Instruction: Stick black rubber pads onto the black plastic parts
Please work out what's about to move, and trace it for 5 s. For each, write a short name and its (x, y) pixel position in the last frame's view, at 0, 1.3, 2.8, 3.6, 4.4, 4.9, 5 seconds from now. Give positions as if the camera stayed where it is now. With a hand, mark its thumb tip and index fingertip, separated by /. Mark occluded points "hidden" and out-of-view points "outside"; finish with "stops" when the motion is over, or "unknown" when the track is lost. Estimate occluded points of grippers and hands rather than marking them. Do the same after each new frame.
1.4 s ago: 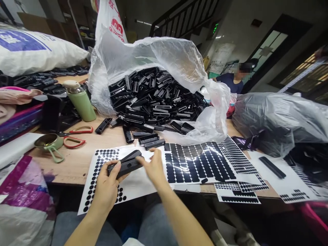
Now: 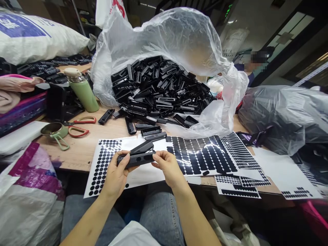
black plastic part: (138, 159) outside hidden hidden hidden hidden hidden
black plastic part: (142, 148) hidden (112, 161) (137, 163) (135, 164) (135, 167) (135, 167)
left hand: (130, 154)/(128, 153) (59, 153)/(44, 148) (113, 151)/(114, 157) (136, 155)/(135, 162) (132, 155)/(132, 163) (134, 158)/(134, 166) (134, 158)/(134, 165)
right hand: (153, 154)/(156, 158) (148, 155)/(152, 153) (123, 154)/(123, 158) (171, 141)/(172, 141) (154, 154)/(155, 157) (151, 160)/(154, 164) (151, 160)/(154, 164)

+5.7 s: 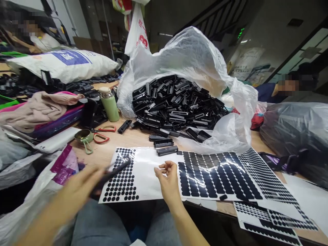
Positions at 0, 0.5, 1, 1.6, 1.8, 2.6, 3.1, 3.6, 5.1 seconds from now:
black plastic part: (125, 126) (124, 124) (114, 136) (133, 166) (133, 168) (145, 179) (147, 174) (147, 177) hidden
right hand: (157, 168)/(164, 164) (150, 168)/(151, 169) (135, 153)/(134, 153) (142, 159)/(142, 163) (143, 163)/(141, 166) (178, 155)/(179, 157) (165, 166)/(165, 169) (162, 171)/(165, 175) (160, 168)/(162, 168)

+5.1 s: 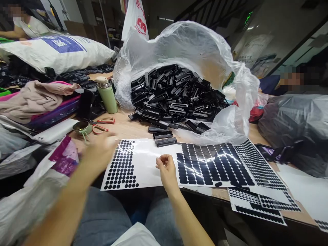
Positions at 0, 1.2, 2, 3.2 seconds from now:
black plastic part: (162, 135) (136, 155) (148, 162) (144, 159)
left hand: (117, 139)/(115, 135) (144, 142)/(147, 150) (153, 154)/(156, 157) (145, 155)/(149, 154)
right hand: (159, 158)/(160, 158) (148, 151)/(148, 155) (174, 144)/(175, 143) (179, 143)/(181, 143)

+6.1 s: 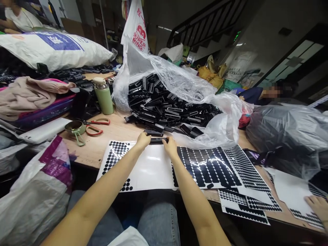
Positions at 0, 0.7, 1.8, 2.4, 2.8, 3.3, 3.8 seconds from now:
black plastic part: (157, 140) (104, 144) (130, 155) (140, 157) (154, 159) (155, 162) (152, 162)
sheet of round black pads: (118, 165) (124, 150) stops
left hand: (153, 131)/(153, 131) (99, 140)/(98, 139) (129, 147)/(125, 144) (134, 149)/(130, 148) (153, 161)/(150, 154) (153, 166)/(151, 158) (152, 166)/(150, 158)
right hand: (163, 139)/(165, 136) (129, 162)/(134, 154) (138, 153)/(137, 155) (142, 156)/(151, 151) (172, 153)/(175, 153) (176, 153)/(177, 156) (156, 161)/(154, 164)

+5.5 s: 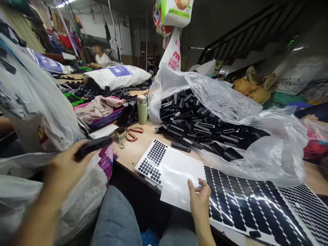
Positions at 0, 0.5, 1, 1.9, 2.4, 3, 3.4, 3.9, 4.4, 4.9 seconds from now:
black plastic part: (160, 129) (161, 126) (164, 138) (173, 171) (179, 177) stops
left hand: (100, 155)/(92, 143) (166, 128)/(162, 123) unknown
right hand: (191, 180)/(198, 180) (194, 188)/(195, 189) (163, 156)/(163, 155) (183, 169)/(181, 171) (205, 178)/(208, 179) (212, 179)/(208, 181) (208, 177)/(206, 179) (196, 178)/(195, 181) stops

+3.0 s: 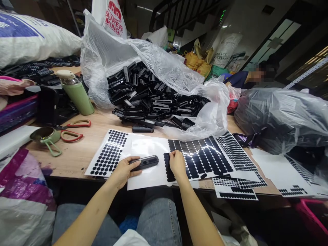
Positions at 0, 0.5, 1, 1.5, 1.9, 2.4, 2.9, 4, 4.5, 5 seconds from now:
black plastic part: (142, 129) (142, 129) (142, 129) (142, 129) (142, 129) (142, 129) (142, 129) (143, 133) (135, 162) (137, 165)
left hand: (141, 161)/(140, 158) (142, 161)/(140, 158) (142, 162)/(141, 158) (142, 162)/(141, 158) (143, 162)/(141, 158) (139, 163)/(137, 160) outside (138, 139)/(137, 133) (135, 166)/(136, 153) (139, 169)/(139, 158)
right hand: (172, 154)/(170, 156) (168, 153)/(167, 156) (158, 159)/(158, 162) (158, 159)/(158, 161) (158, 159)/(157, 161) (154, 158)/(160, 157) (146, 161)/(149, 160) (121, 175)/(120, 174) (145, 160)/(145, 162) (146, 161)/(145, 163)

